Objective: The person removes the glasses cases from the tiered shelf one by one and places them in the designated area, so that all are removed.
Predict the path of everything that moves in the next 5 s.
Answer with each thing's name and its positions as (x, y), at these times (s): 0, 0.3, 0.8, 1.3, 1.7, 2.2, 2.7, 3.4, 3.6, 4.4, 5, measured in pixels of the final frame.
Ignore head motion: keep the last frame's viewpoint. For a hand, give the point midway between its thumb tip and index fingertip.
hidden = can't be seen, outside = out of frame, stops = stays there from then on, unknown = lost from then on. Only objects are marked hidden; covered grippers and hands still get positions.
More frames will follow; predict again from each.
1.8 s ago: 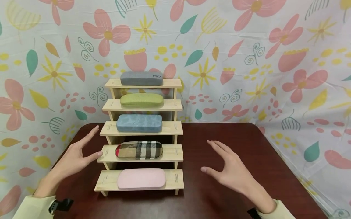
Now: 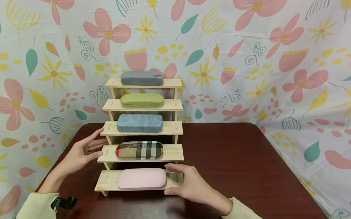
pink glasses case: (142, 178) (142, 178) (142, 178) (142, 178) (142, 179) (143, 179) (143, 179) (145, 181) (148, 182) (163, 177) (183, 164)
right hand: (170, 178) (167, 178) (163, 178) (162, 179) (161, 180) (163, 179) (162, 180) (163, 180) (166, 181) (182, 176) (202, 164)

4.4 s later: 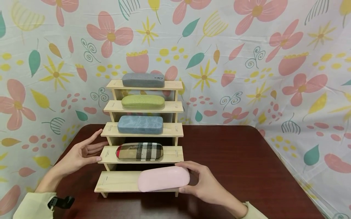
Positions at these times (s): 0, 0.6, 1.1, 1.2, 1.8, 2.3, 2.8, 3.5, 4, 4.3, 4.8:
pink glasses case: (163, 179) (183, 165) (202, 154) (205, 151) (211, 147) (209, 149) (207, 148) (206, 145) (205, 142) stops
right hand: (182, 178) (202, 166) (222, 154) (224, 152) (227, 147) (224, 148) (222, 148) (220, 145) (219, 141) stops

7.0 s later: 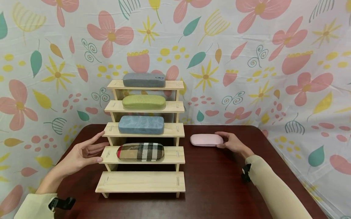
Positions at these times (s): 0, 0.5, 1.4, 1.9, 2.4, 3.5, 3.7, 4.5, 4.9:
right hand: (221, 139) (222, 139) (225, 139) (230, 140) (224, 146) (183, 155) (175, 156) (161, 152) (159, 153)

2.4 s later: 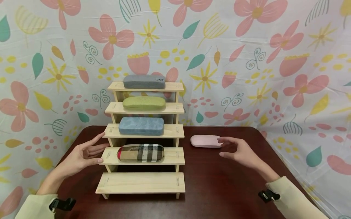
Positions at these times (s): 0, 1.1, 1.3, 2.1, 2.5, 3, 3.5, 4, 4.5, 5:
plaid glasses case: (140, 153) (140, 153) (140, 153) (140, 153) (141, 153) (142, 153) (145, 154) (145, 154) (147, 155) (153, 157)
right hand: (223, 147) (183, 155) (175, 156) (161, 153) (159, 153) (161, 153) (163, 154) (162, 154) (165, 154) (171, 155)

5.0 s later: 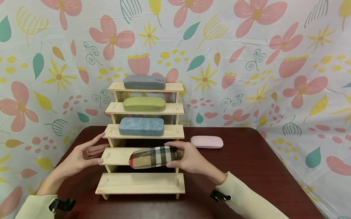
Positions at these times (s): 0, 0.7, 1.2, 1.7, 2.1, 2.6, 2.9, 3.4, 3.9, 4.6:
plaid glasses case: (153, 157) (171, 156) (190, 154) (208, 152) (214, 152) (215, 154) (215, 154) (213, 155) stops
right hand: (171, 155) (188, 155) (207, 151) (226, 150) (232, 151) (232, 154) (231, 154) (228, 154) stops

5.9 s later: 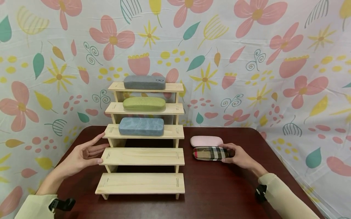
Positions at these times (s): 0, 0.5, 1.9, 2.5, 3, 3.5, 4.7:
plaid glasses case: (211, 154) (211, 154) (201, 156) stops
right hand: (226, 153) (226, 153) (207, 149) (183, 136) (169, 128) (163, 126) (163, 127)

